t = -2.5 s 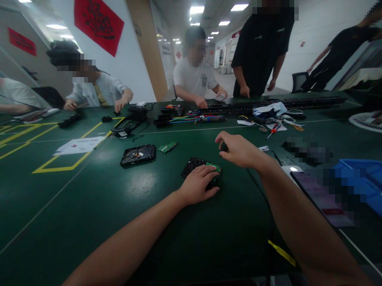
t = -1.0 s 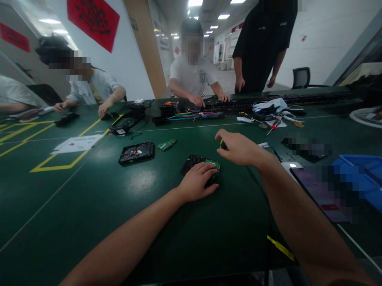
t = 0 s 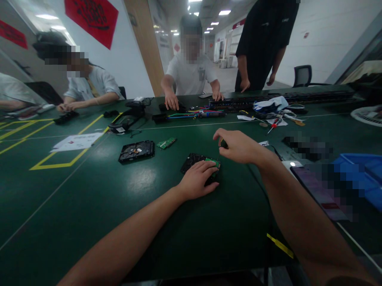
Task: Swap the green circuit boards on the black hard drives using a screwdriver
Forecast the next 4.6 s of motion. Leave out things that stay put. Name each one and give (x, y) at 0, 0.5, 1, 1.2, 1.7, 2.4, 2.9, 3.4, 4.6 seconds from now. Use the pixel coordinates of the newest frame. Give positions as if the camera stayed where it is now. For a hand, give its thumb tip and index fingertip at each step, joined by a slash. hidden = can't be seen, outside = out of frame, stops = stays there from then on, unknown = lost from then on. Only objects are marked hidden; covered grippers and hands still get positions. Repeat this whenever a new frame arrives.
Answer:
yellow and black screwdriver: (223, 145) (222, 144) (222, 145) (224, 143) (225, 143) (222, 144) (223, 143) (225, 141) (223, 134)
right hand: (220, 147)/(215, 140) (219, 147)/(217, 143) (219, 149)/(216, 141) (217, 144)/(221, 141) (220, 144)/(221, 142) (221, 146)/(216, 140) (222, 146)/(218, 139) (223, 144)/(221, 139) (222, 140)/(222, 137)

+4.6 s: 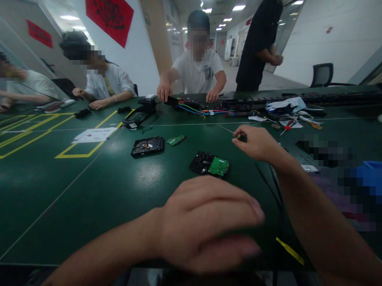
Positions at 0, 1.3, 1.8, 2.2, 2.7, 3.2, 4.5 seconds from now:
yellow and black screwdriver: (235, 134) (252, 150) (241, 156) (238, 159) (238, 159) (237, 159) (240, 157)
black hard drive with green board attached: (209, 164) (216, 153) (223, 140) (225, 137) stops
green circuit board: (176, 141) (176, 141) (176, 141) (176, 141) (184, 137) (200, 144) (223, 154)
left hand: (214, 232)/(225, 203) (209, 160)/(203, 156) (219, 145)/(212, 145) (218, 143)/(215, 135) (183, 141)/(184, 139) (199, 148)/(198, 147) (176, 144)/(170, 131)
right hand: (234, 140)/(234, 137) (242, 156)/(243, 157) (233, 158)/(234, 166) (230, 161)/(232, 169) (229, 162)/(231, 168) (229, 161)/(228, 165) (230, 156)/(226, 159)

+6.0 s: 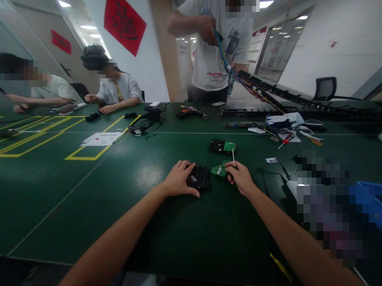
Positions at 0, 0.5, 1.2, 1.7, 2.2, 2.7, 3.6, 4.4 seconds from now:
yellow and black screwdriver: (234, 162) (235, 161) (234, 162) (231, 163) (230, 164) (231, 165) (226, 166) (226, 166)
black hard drive: (196, 178) (210, 178) (211, 180) (212, 175) (210, 172) stops
left hand: (198, 197)/(196, 164) (213, 195)/(210, 166) (213, 198)/(211, 167) (213, 193)/(210, 164) (213, 180)/(216, 171) (208, 176)/(214, 170) (208, 176)/(213, 171) (224, 199)/(222, 179)
right hand: (225, 168)/(226, 166) (225, 169)/(227, 161) (225, 166)/(229, 155) (223, 168)/(226, 156) (223, 169)/(225, 156) (223, 168)/(225, 156) (219, 174)/(222, 161) (219, 176)/(221, 164)

